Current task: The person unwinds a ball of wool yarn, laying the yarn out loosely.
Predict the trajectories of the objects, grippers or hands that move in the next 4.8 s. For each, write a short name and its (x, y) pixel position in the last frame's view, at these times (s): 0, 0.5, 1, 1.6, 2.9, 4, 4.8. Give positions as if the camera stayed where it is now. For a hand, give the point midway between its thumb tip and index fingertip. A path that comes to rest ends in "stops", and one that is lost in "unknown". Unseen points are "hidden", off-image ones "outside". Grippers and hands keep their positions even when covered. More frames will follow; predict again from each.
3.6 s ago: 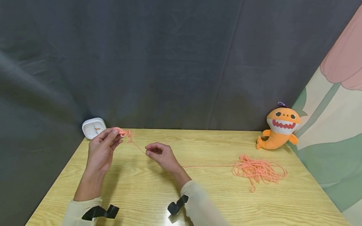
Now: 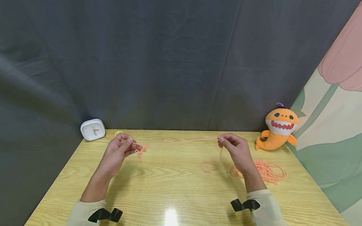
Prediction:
orange wool yarn: (262, 171) (245, 169) (254, 170) (255, 171) (255, 172) (265, 172) (257, 171)
left hand: (137, 140) (137, 140) (134, 140) (130, 140) (123, 137) (127, 138) (133, 141)
right hand: (223, 139) (236, 133) (258, 125) (289, 122) (274, 156) (229, 140) (160, 145)

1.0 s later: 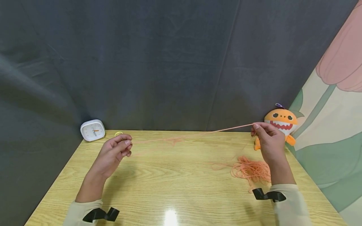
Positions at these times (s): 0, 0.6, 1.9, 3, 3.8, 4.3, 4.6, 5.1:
orange wool yarn: (253, 170) (254, 171) (254, 172) (264, 172) (256, 171) stops
left hand: (134, 141) (130, 140) (123, 138) (127, 139) (133, 141) stops
right hand: (257, 125) (287, 123) (273, 156) (228, 140) (160, 146) (147, 153) (161, 148) (193, 139)

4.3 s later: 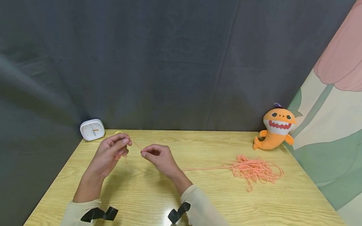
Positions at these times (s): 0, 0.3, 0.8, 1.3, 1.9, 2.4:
orange wool yarn: (255, 170) (254, 171) (255, 171) (258, 171) (245, 169) hidden
right hand: (146, 153) (161, 147) (192, 138) (213, 132) (236, 124) unknown

